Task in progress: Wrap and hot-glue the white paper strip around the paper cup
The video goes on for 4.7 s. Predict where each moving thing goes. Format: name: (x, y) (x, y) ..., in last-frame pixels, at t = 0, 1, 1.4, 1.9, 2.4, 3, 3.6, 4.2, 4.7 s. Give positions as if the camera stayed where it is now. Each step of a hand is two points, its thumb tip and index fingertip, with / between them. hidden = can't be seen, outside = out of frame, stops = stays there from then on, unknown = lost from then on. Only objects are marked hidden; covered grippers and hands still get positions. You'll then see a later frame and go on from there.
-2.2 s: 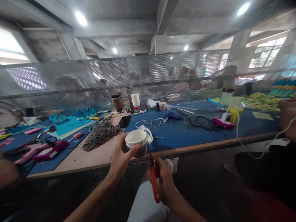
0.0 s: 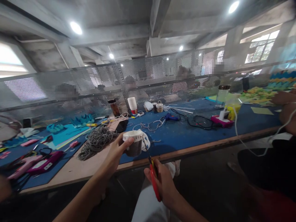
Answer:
yarn-wrapped paper cup: (133, 143) (133, 146) (130, 145) (128, 143) (129, 143) (128, 142) (131, 129) (131, 127) (127, 126)
white printed paper strip: (145, 141) (146, 141) (145, 140) (143, 140) (142, 142) (142, 143) (140, 138) (140, 137) (138, 137)
scissors with red and yellow handles: (153, 173) (150, 170) (150, 174) (152, 174) (152, 170) (152, 130) (145, 117) (147, 118) (142, 124)
left hand: (134, 138)/(133, 135) (133, 140)/(132, 135) (133, 143)/(129, 135) (132, 148)/(125, 133) (127, 138)/(130, 133) (128, 135)/(134, 134) (133, 122)/(138, 122) (130, 121)/(135, 121) (125, 119)/(129, 120)
right hand: (146, 170)/(149, 170) (145, 174)/(149, 167) (145, 179)/(147, 172) (146, 181)/(148, 176) (147, 173)/(149, 180) (142, 138)/(147, 136) (139, 124)/(143, 124) (142, 121)/(145, 122) (136, 126)/(141, 130)

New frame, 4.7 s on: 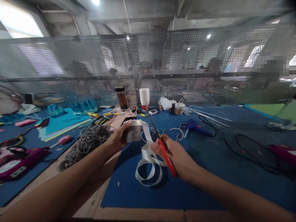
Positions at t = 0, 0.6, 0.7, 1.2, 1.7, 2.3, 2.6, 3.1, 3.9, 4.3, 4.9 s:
yarn-wrapped paper cup: (134, 131) (133, 129) (133, 130) (135, 133) (134, 134) (134, 133) (134, 133) (133, 133) (134, 134) (138, 135) (144, 141)
white printed paper strip: (149, 160) (149, 165) (150, 165) (151, 163) (150, 161) (150, 161) (149, 161) (149, 163) (148, 164) (149, 167) (149, 167)
scissors with red and yellow handles: (160, 141) (158, 151) (159, 151) (160, 151) (158, 149) (158, 147) (158, 146) (158, 145) (162, 140) (174, 136) (215, 150)
left hand: (134, 121)/(139, 123) (132, 120)/(137, 119) (132, 120)/(138, 119) (134, 124)/(140, 120) (137, 125)/(140, 120) (137, 125)/(140, 120) (135, 126)/(140, 121) (134, 126)/(141, 121) (135, 135)/(141, 121) (142, 146)/(145, 124) (152, 154)/(150, 125)
right hand: (151, 146)/(156, 149) (150, 142)/(149, 168) (151, 141)/(152, 166) (151, 141)/(153, 161) (151, 148)/(155, 155) (152, 146)/(161, 152) (152, 147)/(162, 154) (151, 146)/(159, 154) (155, 140)/(161, 149) (171, 140)/(178, 136) (215, 146)/(214, 139)

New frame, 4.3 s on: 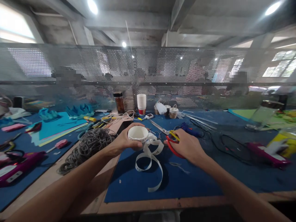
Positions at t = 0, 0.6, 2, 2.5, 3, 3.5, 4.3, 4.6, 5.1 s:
yarn-wrapped paper cup: (138, 136) (143, 140) (144, 140) (144, 142) (144, 144) (148, 141) (151, 140) stops
scissors with red and yellow handles: (169, 136) (203, 147) stops
left hand: (142, 145)/(144, 127) (151, 151)/(148, 127) (152, 149)/(145, 127) (151, 152)/(147, 129) (150, 148)/(148, 130) (149, 146)/(147, 131) (149, 145)/(149, 145) (148, 143)/(150, 141) (148, 145)/(151, 145)
right hand: (166, 140)/(173, 137) (203, 144)/(202, 139) (159, 138)/(157, 137) (157, 143)/(154, 143) (155, 146)/(152, 142) (156, 143)/(154, 143) (156, 146)/(155, 146) stops

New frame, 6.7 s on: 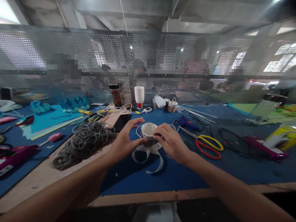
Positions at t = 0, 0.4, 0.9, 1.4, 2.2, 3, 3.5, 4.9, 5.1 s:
yarn-wrapped paper cup: (149, 134) (147, 135) (147, 135) (147, 135) (148, 136) (148, 133) (148, 134) (146, 140) (148, 138)
left hand: (147, 139)/(144, 120) (149, 142)/(147, 125) (150, 143)/(147, 125) (151, 142)/(148, 125) (152, 142)/(148, 126) (147, 138)/(146, 123) (140, 128)/(143, 124) (143, 133)/(144, 131) (143, 130)/(145, 128)
right hand: (156, 136)/(154, 137) (154, 139)/(152, 138) (152, 142)/(152, 141) (151, 141)/(150, 140) (149, 142)/(147, 140) (150, 138)/(155, 121) (148, 144)/(152, 125) (145, 151)/(146, 131) (146, 149)/(149, 129)

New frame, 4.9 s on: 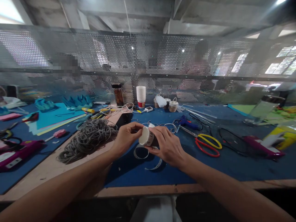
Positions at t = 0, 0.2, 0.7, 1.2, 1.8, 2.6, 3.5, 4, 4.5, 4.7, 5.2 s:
yarn-wrapped paper cup: (148, 137) (149, 135) (154, 129) (150, 132) (153, 139) (153, 138) (153, 138) (149, 130) stops
left hand: (145, 130)/(145, 128) (145, 127)/(146, 126) (151, 138)/(151, 120) (150, 137)/(149, 122) (152, 146)/(153, 130) (152, 146)/(152, 128) (153, 145)/(152, 128) (149, 137)/(146, 121) (148, 132)/(148, 123) stops
right hand: (147, 147)/(148, 128) (148, 145)/(151, 126) (154, 132)/(160, 120) (163, 123)/(157, 121) (154, 127)/(154, 128) (158, 126)/(157, 130) (157, 127)/(156, 129) (154, 130)/(152, 120) (159, 119)/(154, 122) (158, 120)/(155, 122) (158, 123)/(158, 125)

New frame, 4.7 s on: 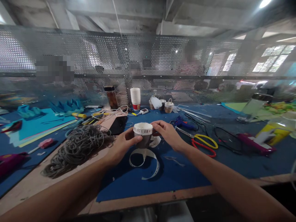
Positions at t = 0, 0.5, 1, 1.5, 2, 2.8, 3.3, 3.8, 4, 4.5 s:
yarn-wrapped paper cup: (143, 134) (143, 135) (142, 134) (141, 134) (141, 134) (142, 135) (141, 134) (138, 133) (136, 133) (141, 136)
scissors with red and yellow handles: (198, 141) (198, 141) (198, 141) (198, 141) (206, 148) (208, 147) stops
blue hot glue gun: (184, 124) (184, 124) (184, 124) (184, 124) (184, 124) (186, 124) (185, 119) (175, 105) (176, 110) (188, 112)
left hand: (143, 136)/(144, 127) (143, 138)/(144, 129) (142, 136)/(143, 127) (141, 135)/(141, 127) (141, 135)/(141, 127) (142, 136)/(143, 128) (140, 134)/(142, 127) (135, 131)/(143, 126) (135, 129)/(144, 128) (141, 136)/(147, 130)
right hand: (153, 124)/(150, 126) (153, 127)/(153, 129) (162, 121)/(160, 118) (195, 141)/(197, 137) (207, 151)/(208, 146) (191, 125)/(190, 121) (189, 124)/(189, 121) (177, 114)/(177, 116) (176, 115)/(177, 114) (188, 115)/(189, 124)

